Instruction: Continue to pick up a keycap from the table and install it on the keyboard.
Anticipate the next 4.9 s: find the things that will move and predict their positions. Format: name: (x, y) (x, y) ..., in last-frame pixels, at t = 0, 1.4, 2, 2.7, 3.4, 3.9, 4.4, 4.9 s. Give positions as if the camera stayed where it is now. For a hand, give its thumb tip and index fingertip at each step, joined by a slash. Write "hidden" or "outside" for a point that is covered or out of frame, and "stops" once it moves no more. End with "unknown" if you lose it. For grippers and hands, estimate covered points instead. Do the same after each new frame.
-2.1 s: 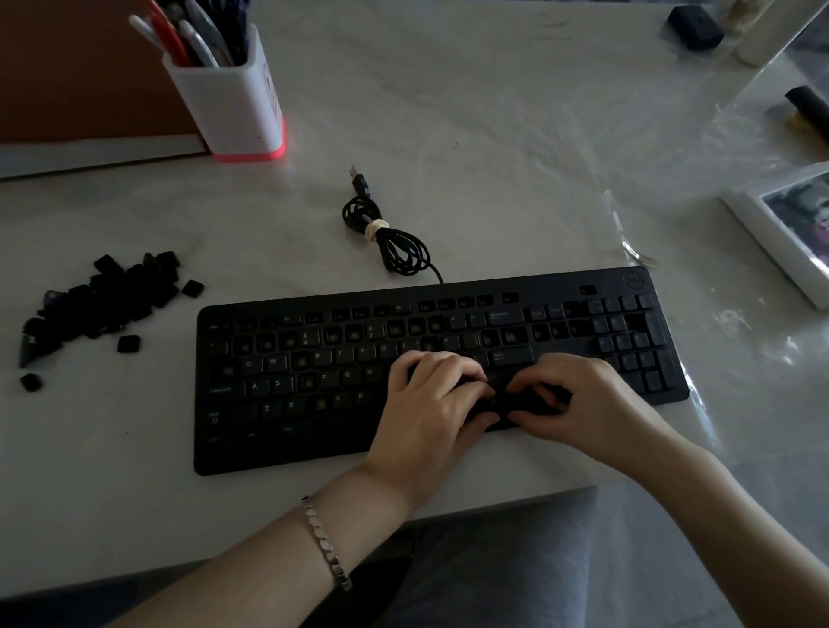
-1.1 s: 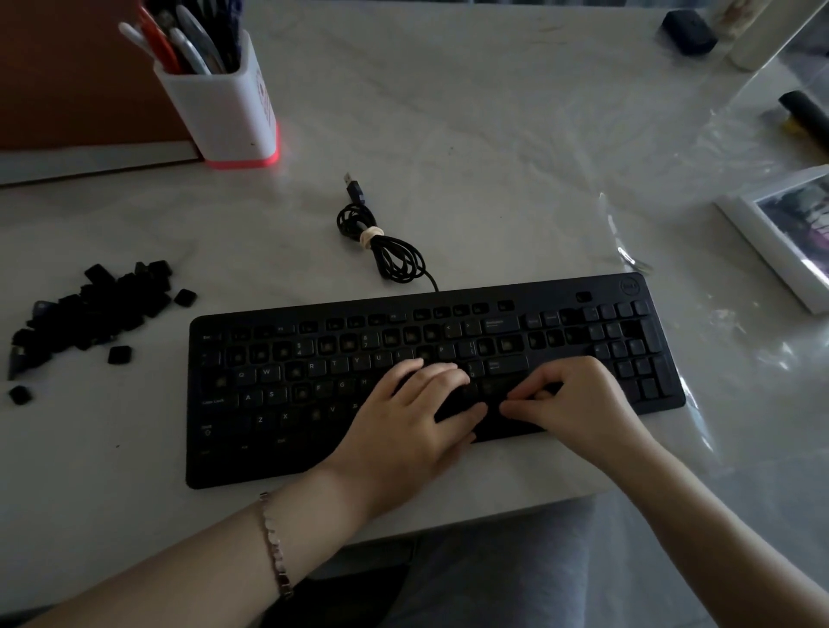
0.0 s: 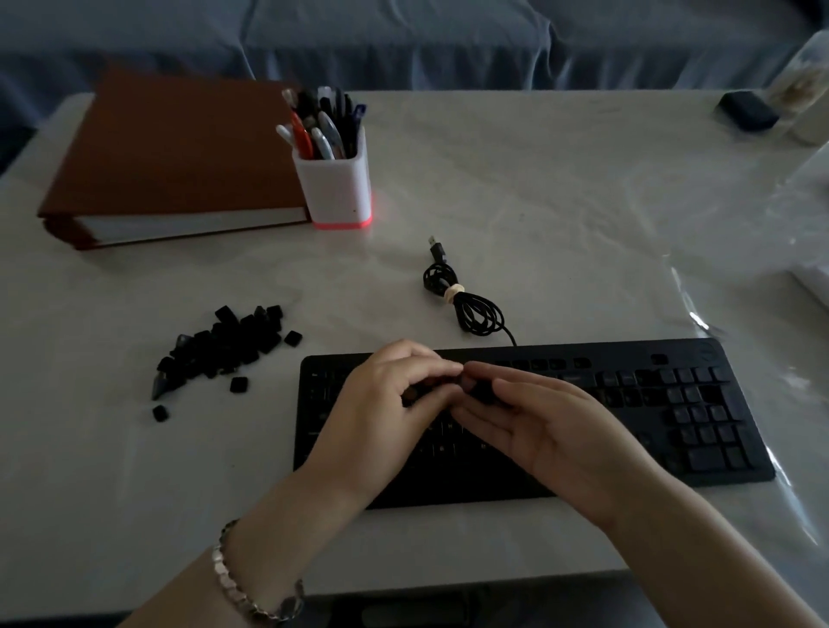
small black keycap: (479, 388) (477, 384) (460, 410) (435, 401) (401, 371) stops
left hand: (457, 383)/(469, 365) (476, 396)/(474, 356) (456, 424)/(464, 404) (417, 390)/(407, 368) (350, 377)/(334, 334) (366, 370)/(343, 333) (369, 374)/(348, 342) (367, 375)/(348, 343)
right hand: (485, 386)/(454, 369) (509, 416)/(477, 384) (455, 433)/(455, 407) (432, 415)/(432, 397) (394, 373)/(388, 357) (401, 374)/(393, 359) stops

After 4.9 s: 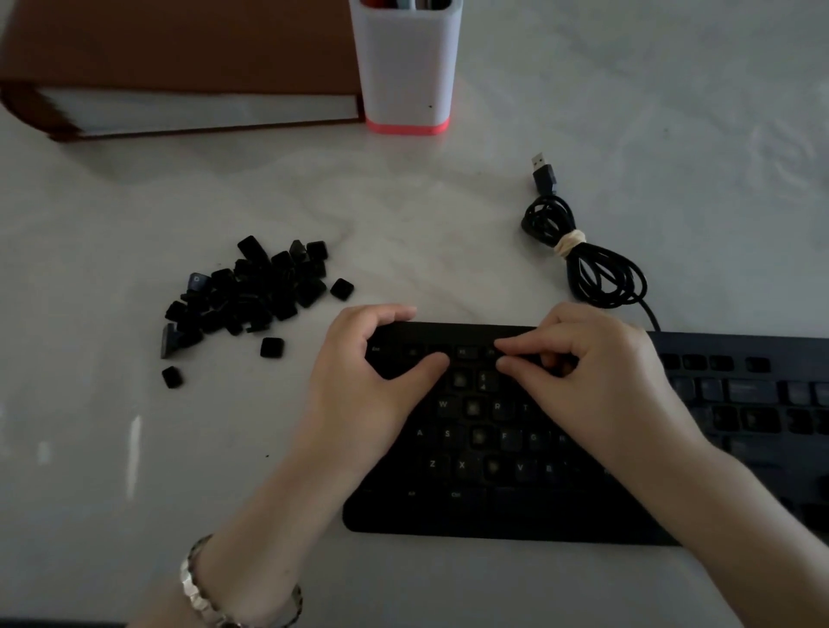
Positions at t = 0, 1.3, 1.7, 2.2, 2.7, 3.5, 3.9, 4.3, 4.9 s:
small black keycap: (500, 354) (444, 351) (441, 339) (448, 346) (432, 348) (454, 341) (440, 354) stops
black keycap: hidden hidden hidden hidden hidden hidden (566, 383) (534, 402) (511, 418)
left hand: (447, 353)/(424, 308) (436, 341)/(421, 312) (429, 345)/(418, 311) (410, 340)/(414, 306) stops
right hand: (492, 359)/(485, 341) (439, 347)/(427, 331) (432, 331)/(428, 327) (444, 348)/(436, 327) (423, 336)/(421, 332) (440, 345)/(444, 334) (573, 400)/(550, 362) (554, 421)/(522, 382) (502, 442)/(480, 401)

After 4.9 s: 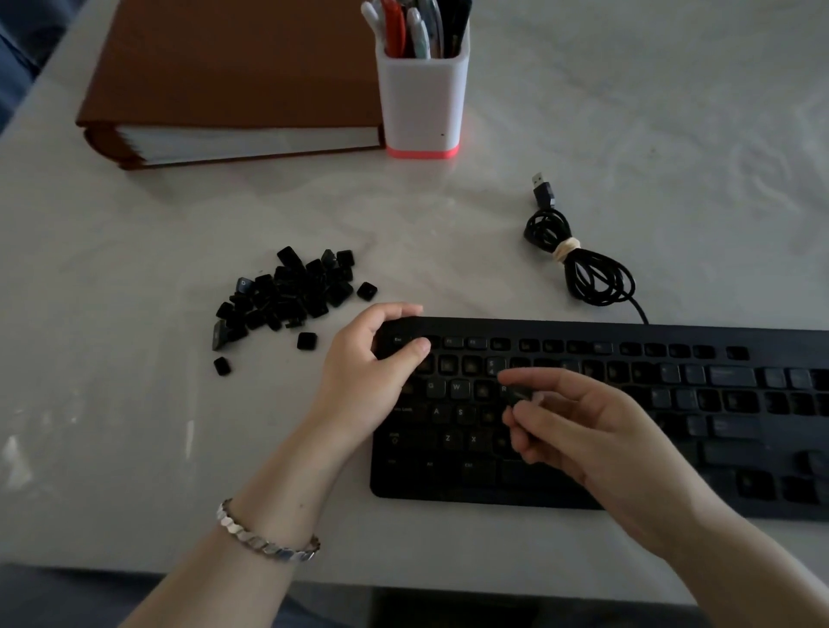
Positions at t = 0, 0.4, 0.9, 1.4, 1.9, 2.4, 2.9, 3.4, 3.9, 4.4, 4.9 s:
black keycap: (514, 394) (513, 402) (524, 403) (761, 416) (779, 433) outside (823, 380) outside (816, 382) (828, 383) (828, 382)
left hand: (429, 336)/(433, 305) (427, 337)/(431, 307) (425, 338)/(430, 306) (701, 378)/(690, 371) (782, 425)/(818, 430) (792, 412)/(805, 415) (645, 378)/(605, 324) (640, 376)/(607, 323) (640, 375)/(608, 322) (637, 375)/(606, 323) (633, 375)/(605, 324)
right hand: (507, 415)/(488, 380) (498, 443)/(487, 389) (505, 425)/(497, 384) (726, 438)/(744, 408) (769, 447)/(755, 414) (819, 448)/outside (812, 393)/(801, 364) (809, 393)/outside (809, 384)/(803, 366) outside/(821, 366) (801, 373)/(795, 333)

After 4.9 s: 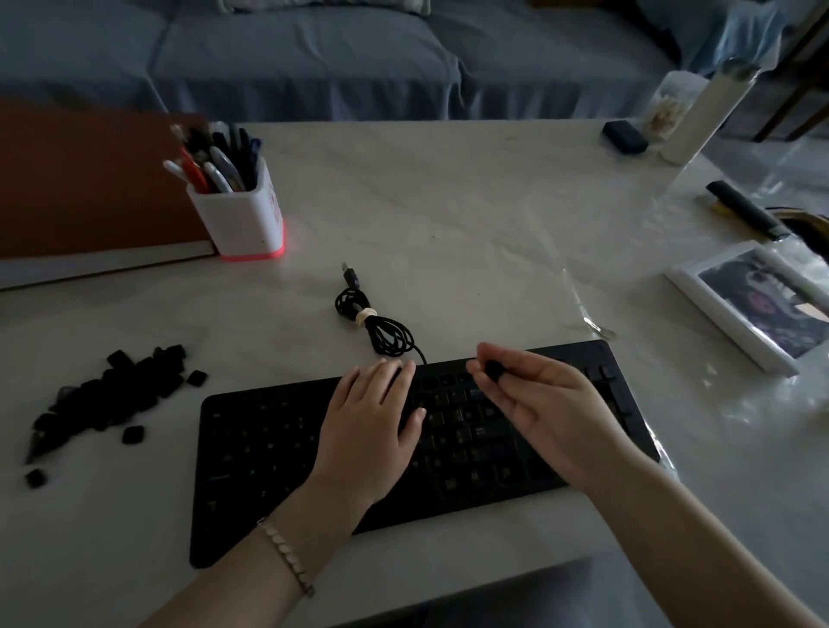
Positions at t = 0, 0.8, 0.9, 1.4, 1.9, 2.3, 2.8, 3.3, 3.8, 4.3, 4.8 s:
black keycap: (494, 369) (480, 386) (479, 385) (493, 383) (486, 407) (490, 417) (384, 417) (267, 422) (244, 431) (243, 433) (258, 427)
left hand: (416, 406)/(402, 370) (419, 407)/(405, 368) (418, 407)/(405, 368) (418, 405)/(404, 366) (418, 407)/(406, 368) (417, 407)/(405, 370) (225, 417)/(201, 376) (214, 428)/(211, 417) (214, 431)/(205, 419) (205, 437)/(203, 420) (204, 433)/(215, 412)
right hand: (495, 380)/(475, 354) (496, 394)/(463, 382) (499, 397)/(463, 377) (530, 385)/(469, 379) (492, 398)/(455, 401) (484, 424)/(475, 409) (366, 432)/(371, 405) (254, 433)/(250, 407) (230, 438)/(230, 413) (231, 437)/(230, 413) (245, 431)/(249, 409)

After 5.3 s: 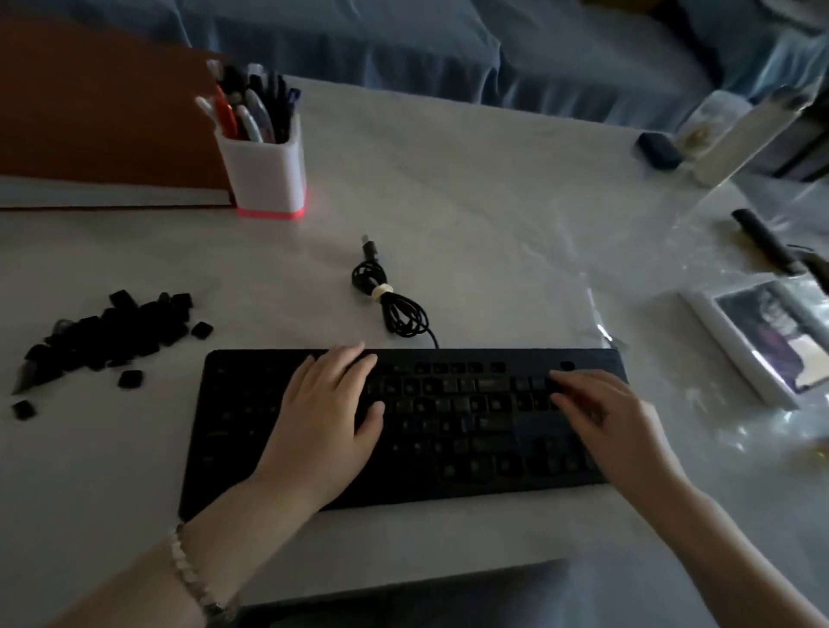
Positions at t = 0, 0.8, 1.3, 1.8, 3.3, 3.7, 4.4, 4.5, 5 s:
black keycap: (554, 386) (479, 394) (481, 403) (480, 402) hidden hidden hidden hidden hidden
black keycap: hidden hidden hidden hidden hidden (168, 329) (279, 306) (317, 314) (425, 405)
black keycap: hidden hidden hidden hidden hidden hidden (295, 319) (327, 337) (419, 405)
handful of black keycaps: hidden hidden hidden hidden (77, 367) (34, 379) (170, 367) (206, 365) (384, 417)
left hand: (380, 399)/(374, 355) (383, 407)/(365, 366) (383, 407)/(367, 364) (382, 407)/(365, 365) (75, 375)/(72, 358) (61, 375)/(49, 367) (179, 350)/(202, 329) (216, 347)/(248, 335) (428, 426)/(439, 387)
right hand: (556, 401)/(548, 377) (478, 401)/(468, 383) (478, 407)/(467, 390) (473, 409)/(468, 391) (150, 352)/(154, 326) (177, 327)/(169, 320) (278, 295)/(242, 281) (317, 309)/(284, 299) (432, 410)/(421, 406)

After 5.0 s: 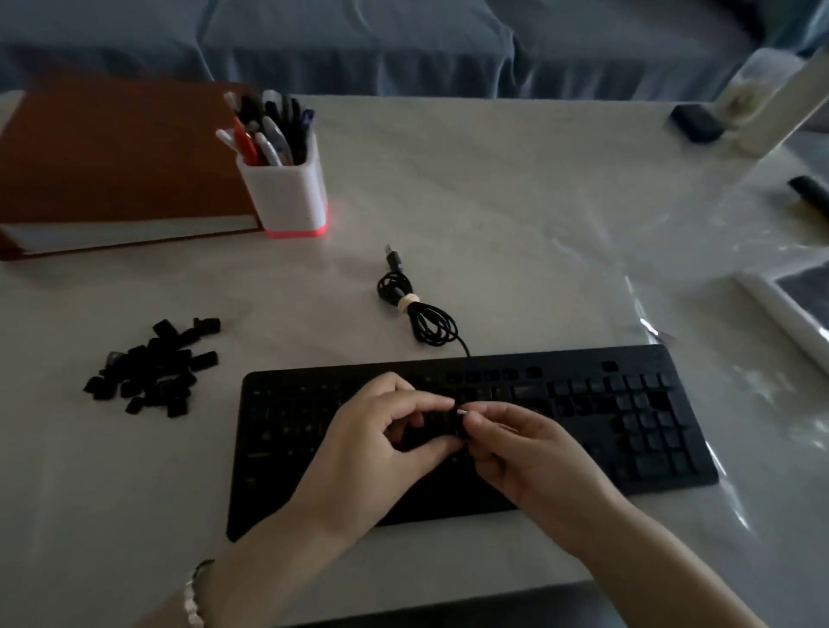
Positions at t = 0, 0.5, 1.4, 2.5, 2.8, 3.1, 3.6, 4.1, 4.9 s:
black keycap: (459, 420) (507, 486) (487, 490) hidden hidden hidden hidden hidden (493, 485)
black keycap: (453, 419) (561, 491) (539, 494) (498, 422) (485, 398) (448, 403) (442, 406) (469, 437) (590, 473)
handful of black keycaps: (417, 434) (462, 481) (452, 492) (427, 457) (381, 414) (384, 427) (382, 430) (414, 456) (418, 454)
left hand: (463, 441)/(471, 401) (515, 507)/(522, 473) (473, 519)/(471, 475) (459, 444)/(472, 431) (441, 412)/(448, 387) (449, 419)/(459, 368) (440, 414)/(450, 376) (462, 448)/(476, 427) (444, 439)/(457, 415)
right hand: (466, 425)/(455, 420) (494, 508)/(498, 475) (497, 499)/(484, 468) (516, 441)/(496, 417) (478, 399)/(463, 376) (453, 420)/(436, 391) (441, 445)/(429, 388) (450, 452)/(456, 423) (570, 484)/(578, 463)

